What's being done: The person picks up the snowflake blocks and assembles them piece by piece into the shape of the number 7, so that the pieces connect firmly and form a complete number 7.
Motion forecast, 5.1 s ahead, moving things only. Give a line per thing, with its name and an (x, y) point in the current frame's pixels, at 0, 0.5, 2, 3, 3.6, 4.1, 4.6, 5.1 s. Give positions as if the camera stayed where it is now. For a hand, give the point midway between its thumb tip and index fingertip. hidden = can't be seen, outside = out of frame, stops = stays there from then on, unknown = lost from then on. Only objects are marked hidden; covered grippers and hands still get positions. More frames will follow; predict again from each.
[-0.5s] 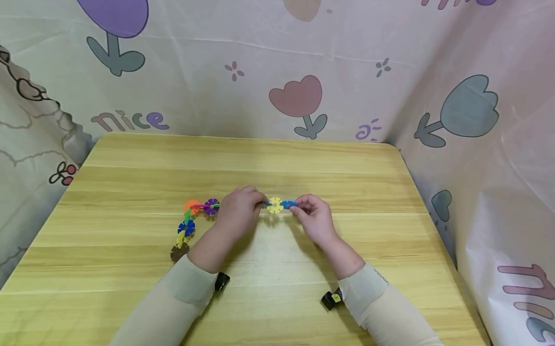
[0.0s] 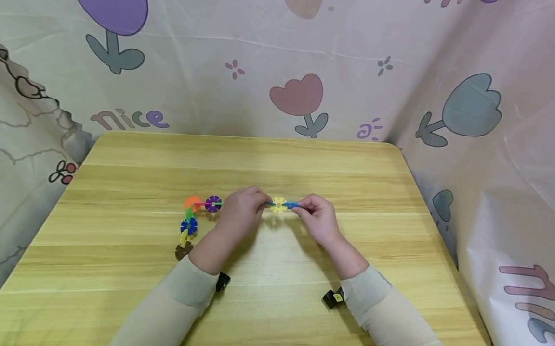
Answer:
multicolored snowflake block chain: (213, 204) (213, 199) (243, 192) (274, 201) (283, 204) (294, 204) stops
light blue snowflake block: (290, 205) (292, 207) hidden (319, 278) (302, 296) (300, 299) (303, 297) (303, 294)
left hand: (264, 204) (266, 204) (257, 204) (236, 192) (243, 186) (256, 180) (257, 184) (255, 187)
right hand: (290, 210) (288, 213) (286, 228) (290, 241) (288, 248) (294, 246) stops

